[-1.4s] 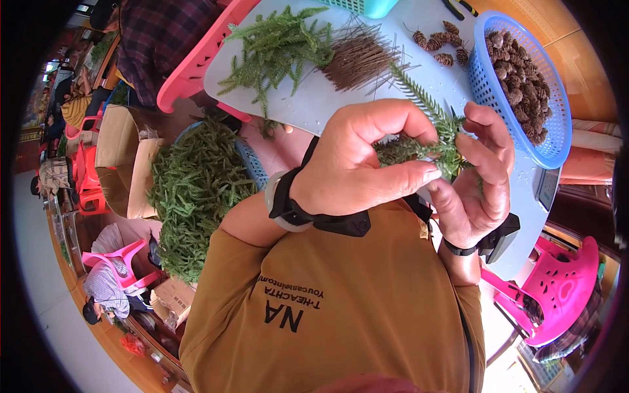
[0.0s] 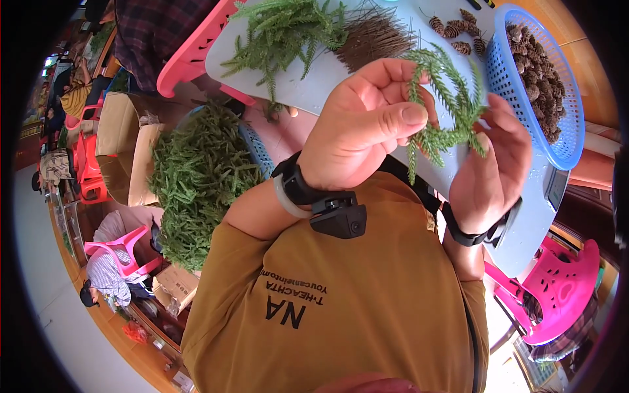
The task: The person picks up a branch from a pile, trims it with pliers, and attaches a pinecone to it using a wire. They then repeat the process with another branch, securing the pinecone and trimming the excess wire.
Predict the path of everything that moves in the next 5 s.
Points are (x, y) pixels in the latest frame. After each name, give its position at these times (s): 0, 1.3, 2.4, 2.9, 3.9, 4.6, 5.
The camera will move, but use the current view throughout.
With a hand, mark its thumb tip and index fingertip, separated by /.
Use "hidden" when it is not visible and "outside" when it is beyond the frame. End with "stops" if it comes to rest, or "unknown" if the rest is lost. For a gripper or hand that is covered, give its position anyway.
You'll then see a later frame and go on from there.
small green pine branch wreath: (444, 108) (444, 148) (434, 138) (404, 121) (397, 113) (437, 115) (431, 117)
brown pinecone with wire: (436, 25) (436, 25) (436, 25) (436, 25) hidden (546, 186) (463, 172)
left hand: (414, 108)/(430, 72) (431, 127)/(443, 89) (414, 157)/(412, 136) (391, 119)/(389, 111) (384, 116)/(389, 96) (418, 131)/(424, 90) (419, 127)/(423, 89)
right hand: (483, 138)/(489, 116) (484, 167)/(479, 118) (480, 153)/(466, 100) (461, 109)/(460, 88) (443, 19)/(451, 9) (554, 226)/(570, 174) (468, 193)/(484, 152)

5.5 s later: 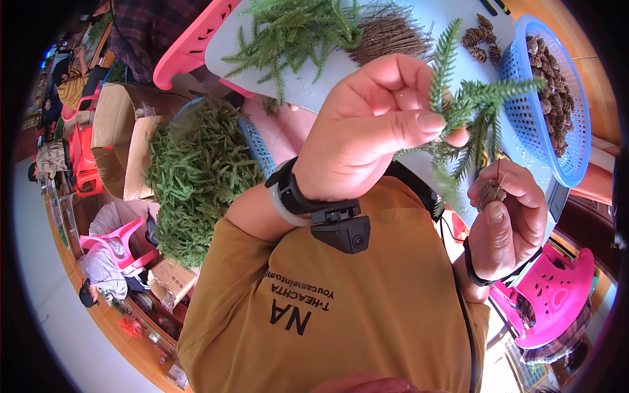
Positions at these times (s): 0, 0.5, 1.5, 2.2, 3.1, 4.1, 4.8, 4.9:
small green pine branch wreath: (465, 120) (467, 133) (463, 142) (475, 145) (438, 139) (440, 111) (443, 125) (449, 130)
brown pinecone with wire: (490, 194) (512, 221) (538, 188) (550, 183) (512, 156) (506, 169) stops
left hand: (433, 125)/(441, 92) (428, 132)/(428, 105) (444, 172)/(453, 93) (439, 166)/(446, 144) (421, 135)/(422, 103) (389, 67)/(410, 52) (407, 108)/(418, 101) (405, 103)/(413, 91)
right hand: (496, 210)/(507, 172) (509, 245)/(529, 207) (556, 219)/(563, 169) (572, 210)/(579, 162) (528, 173)/(529, 141) (525, 187)/(524, 146) (528, 195)/(527, 150) (527, 190)/(527, 144)

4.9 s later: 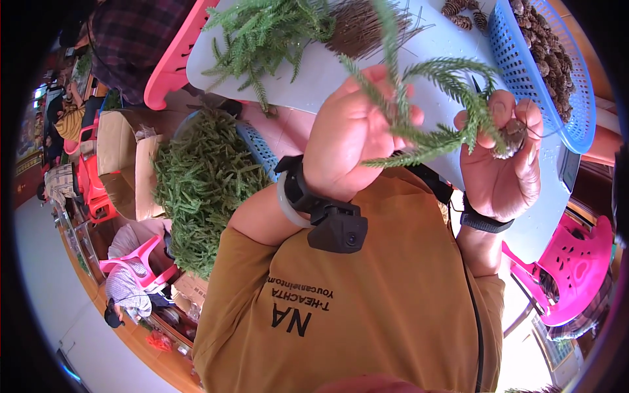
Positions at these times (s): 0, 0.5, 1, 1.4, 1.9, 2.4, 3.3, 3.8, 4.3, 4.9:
small green pine branch wreath: (437, 106) (460, 92) (435, 106) (429, 115) (432, 104) (420, 99) (417, 90) (425, 80) (424, 93) (421, 100)
brown pinecone with wire: (509, 139) (499, 143) (530, 188) (476, 168) (467, 145) (469, 150) (458, 137) (455, 131) hidden hidden
left hand: (386, 85)/(394, 71) (430, 134)/(423, 106) (430, 125)/(418, 110) (428, 137)/(416, 110) (422, 135)/(420, 104) (416, 119)/(409, 90) (415, 127)/(415, 106) (420, 131)/(424, 119) (419, 139)/(420, 128) (415, 136)/(413, 115)
right hand: (533, 163)/(526, 110) (522, 166)/(515, 118) (527, 223)/(555, 177) (470, 193)/(489, 156) (463, 153)/(481, 129) (487, 147)/(472, 113) (481, 133)/(461, 105) (459, 131)/(462, 90) (439, 147)/(447, 100) (434, 145)/(448, 103)

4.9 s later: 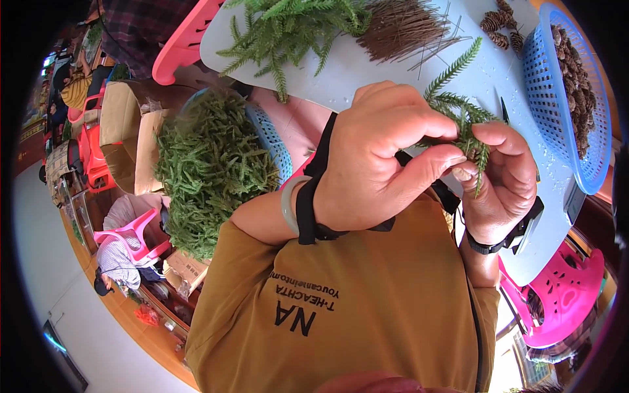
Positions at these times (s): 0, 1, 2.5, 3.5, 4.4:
small green pine branch wreath: (454, 120) (447, 120) (445, 133) (441, 118) (427, 79)
brown pinecone with wire: hidden hidden (448, 174) (446, 143) hidden
yellow and black needle-nose pliers: (528, 166) (528, 166) (528, 166) (517, 153) (489, 187)
left hand: (441, 155)/(444, 134) (441, 161)/(442, 142) (438, 151)/(441, 148) (430, 112)/(436, 109) (434, 106)/(438, 109)
right hand: (459, 168)/(481, 128) (452, 177)/(477, 127) (486, 194)/(511, 152) (505, 184)/(520, 165) (470, 228)/(494, 199)

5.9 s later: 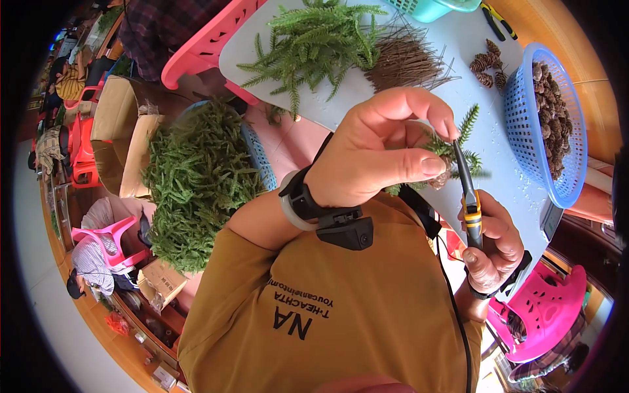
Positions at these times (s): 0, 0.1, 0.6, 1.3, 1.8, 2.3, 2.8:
small green pine branch wreath: (437, 157) (439, 161) (429, 147) (415, 111) (419, 112) (416, 141) (423, 159)
brown pinecone with wire: (439, 175) (438, 173) (434, 162) (424, 139) (430, 136) (436, 142) (443, 162)
yellow and black needle-nose pliers: (472, 204) (471, 205) (466, 202) (454, 184) (459, 178) (463, 177) (465, 182)
left hand: (437, 163)/(443, 135) (433, 153)/(437, 132) (429, 130)/(426, 124) (414, 126)/(411, 116) (418, 125)/(420, 123) (414, 111)/(414, 77) (430, 132)/(448, 86)
right hand: (463, 260)/(471, 217) (462, 263)/(471, 220) (465, 257)/(466, 216) (450, 229)/(459, 196) (454, 227)/(463, 195) (458, 226)/(467, 192) (463, 231)/(469, 196)

